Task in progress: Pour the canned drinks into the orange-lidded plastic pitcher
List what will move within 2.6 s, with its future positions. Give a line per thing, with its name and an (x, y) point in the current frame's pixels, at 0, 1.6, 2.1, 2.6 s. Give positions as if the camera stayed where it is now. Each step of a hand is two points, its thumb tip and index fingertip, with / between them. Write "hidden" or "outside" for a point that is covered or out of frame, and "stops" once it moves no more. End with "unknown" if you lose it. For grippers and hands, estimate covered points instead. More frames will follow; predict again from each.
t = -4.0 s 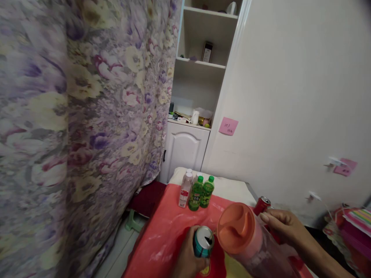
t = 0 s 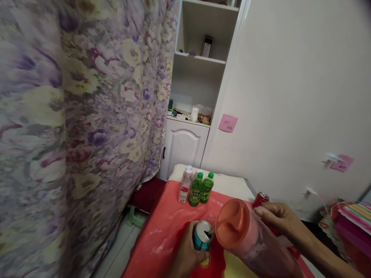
teal drink can: (202, 236) (203, 229) (206, 230) hidden
left hand: (206, 258)/(204, 225) (207, 243)/(203, 220) (210, 244)/(205, 219) unknown
right hand: (254, 207)/(273, 222) (282, 249)/(282, 253) (285, 245)/(279, 253) (286, 248)/(279, 250)

